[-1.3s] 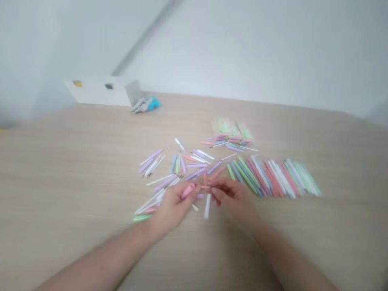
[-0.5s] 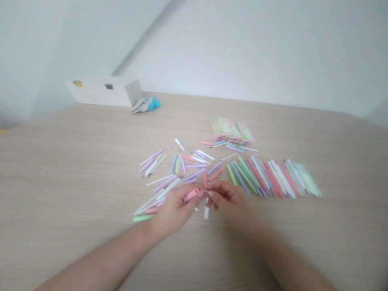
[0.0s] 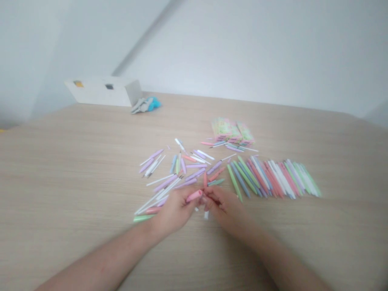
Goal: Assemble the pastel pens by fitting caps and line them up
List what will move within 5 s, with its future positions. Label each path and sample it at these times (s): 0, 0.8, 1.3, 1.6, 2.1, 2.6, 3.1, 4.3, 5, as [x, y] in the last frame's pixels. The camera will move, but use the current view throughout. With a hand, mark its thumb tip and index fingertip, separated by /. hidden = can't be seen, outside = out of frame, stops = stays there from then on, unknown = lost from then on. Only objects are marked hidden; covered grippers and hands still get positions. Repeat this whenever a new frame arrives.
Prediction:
pink pen rear barrel: [193, 196] [196, 201] [195, 192] [196, 193] [199, 190] [200, 193] [201, 192] [201, 195] [204, 207]
small pink pen plunger: [205, 194] [205, 190] [211, 186] [211, 187] [213, 184] [211, 187] [209, 188] hidden hidden
left hand: [203, 194]/[207, 204] [204, 199]/[212, 181] [202, 197]/[210, 186] [202, 198]/[209, 188] [202, 190]/[211, 189] [206, 194]/[217, 191] [206, 194]/[216, 191] [207, 195]/[213, 198] [208, 208]/[203, 216]
right hand: [205, 198]/[201, 199] [205, 193]/[202, 195] [211, 190]/[210, 184] [210, 191]/[207, 182] [218, 181]/[214, 181] [214, 184]/[211, 182] [211, 187]/[206, 186] [215, 184]/[209, 183] [183, 160]/[181, 164]

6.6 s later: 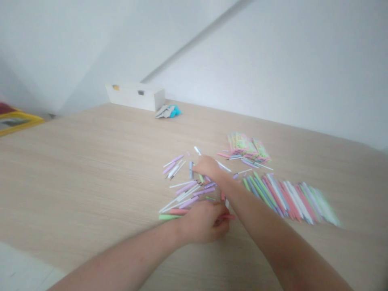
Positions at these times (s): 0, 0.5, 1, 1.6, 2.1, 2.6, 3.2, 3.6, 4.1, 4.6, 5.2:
pink pen rear barrel: [226, 217] [226, 217] [223, 208] [224, 204] [225, 203] [225, 202] [223, 206] [221, 210] hidden hidden hidden
white ink refill: hidden [205, 163] [240, 184] [244, 195] [241, 195] [237, 197] [234, 201] [232, 206] [244, 234] [246, 244] [248, 257]
left hand: [224, 221]/[222, 225] [229, 219]/[221, 225] [229, 209]/[225, 216] [229, 206]/[231, 210] [232, 205]/[235, 209] [232, 205]/[240, 200] [230, 208]/[237, 208] [225, 212]/[228, 214] [231, 236]/[230, 234] [232, 246]/[231, 244] [231, 261]/[227, 255]
right hand: [194, 167]/[197, 166] [205, 161]/[205, 163] [248, 176]/[246, 177] [252, 189]/[253, 187] [240, 195]/[239, 194] [236, 199]/[233, 198] [240, 195]/[238, 198] [258, 189]/[249, 190] [265, 185]/[259, 187] [251, 195]/[236, 188] [235, 186]/[223, 185]

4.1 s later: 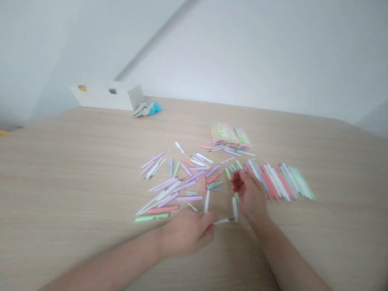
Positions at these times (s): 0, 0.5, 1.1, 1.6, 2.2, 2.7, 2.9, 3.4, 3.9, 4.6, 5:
white ink refill: [222, 221] [224, 231] [225, 244] [225, 246] [225, 248] [224, 247] [224, 245] [214, 212] [207, 199] [207, 200] [207, 202]
left hand: [209, 227]/[210, 224] [210, 236]/[210, 234] [208, 251]/[206, 245] [209, 251]/[207, 245] [210, 256]/[207, 246] [209, 256]/[206, 246] [209, 255]/[206, 244] [201, 219]/[205, 219] [200, 206]/[206, 208] [201, 207]/[205, 211] [201, 209]/[207, 210]
right hand: [239, 171]/[234, 175] [230, 183]/[216, 179] [215, 177]/[203, 177] [190, 181]/[180, 181] [192, 174]/[185, 175] [185, 167]/[186, 168] [185, 164]/[186, 167] [197, 175]/[196, 177] [221, 186]/[218, 182] [223, 192]/[217, 191] [219, 198]/[213, 196]

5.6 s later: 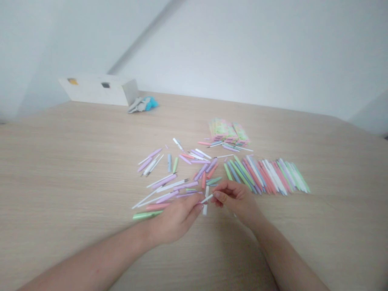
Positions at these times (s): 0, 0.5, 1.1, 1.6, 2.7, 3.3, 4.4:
pink pen rear barrel: [198, 205] [198, 202] [203, 212] [208, 228] [199, 207] hidden hidden
white ink refill: [207, 199] [209, 195] [214, 205] [220, 222] [208, 200] [206, 195] [206, 194]
pink tapered pen front barrel: [204, 144] [204, 144] [204, 144] [204, 144] [203, 142] [204, 146] [229, 178]
left hand: [203, 207]/[209, 208] [204, 207]/[210, 203] [207, 218]/[206, 223] [210, 234]/[210, 239] [205, 209]/[203, 216] [203, 201]/[206, 209] [205, 200]/[202, 210]
right hand: [213, 192]/[215, 196] [215, 189]/[214, 189] [229, 178]/[215, 185] [225, 178]/[216, 185] [200, 146]/[202, 141] [198, 147]/[199, 143] [234, 177]/[234, 172]

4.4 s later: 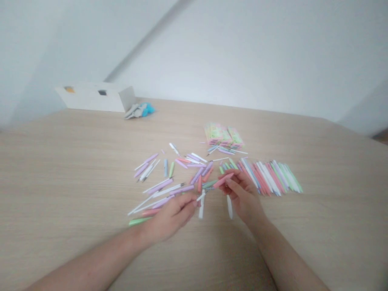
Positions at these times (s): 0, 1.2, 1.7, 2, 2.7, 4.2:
pink tapered pen front barrel: [223, 180] [212, 191] [211, 192] [210, 194] [207, 199] [208, 198]
left hand: [200, 203]/[198, 213] [197, 203]/[205, 199] [196, 204]/[206, 201] [195, 206]/[204, 200] stops
right hand: [227, 179]/[228, 174] [213, 193]/[213, 189] [210, 195]/[212, 192] [209, 197]/[212, 196] [209, 193]/[214, 208] [208, 195]/[211, 205]

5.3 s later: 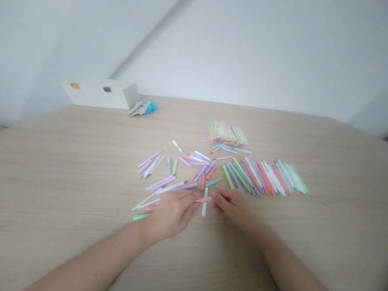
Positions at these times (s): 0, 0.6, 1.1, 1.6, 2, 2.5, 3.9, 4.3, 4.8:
pink pen rear barrel: [198, 200] [197, 199] [199, 199] [196, 185] [194, 186] [188, 180] [239, 167] stops
pink tapered pen front barrel: [211, 200] [211, 196] [212, 197] [214, 185] [213, 187] [207, 191] [247, 178] [246, 177] hidden
left hand: [198, 205]/[208, 198] [196, 203]/[206, 197] [194, 203]/[203, 197] [191, 188]/[197, 184] [188, 185]/[193, 186] [186, 179]/[185, 172] [185, 182]/[186, 176] [185, 183]/[188, 179] [193, 206]/[201, 209]
right hand: [211, 194]/[218, 211] [210, 196]/[210, 198] [211, 198]/[211, 202] [222, 185]/[219, 185] [220, 188]/[218, 189] [214, 197]/[211, 199] [250, 181]/[252, 185] [249, 180]/[252, 182] [232, 179]/[228, 178]

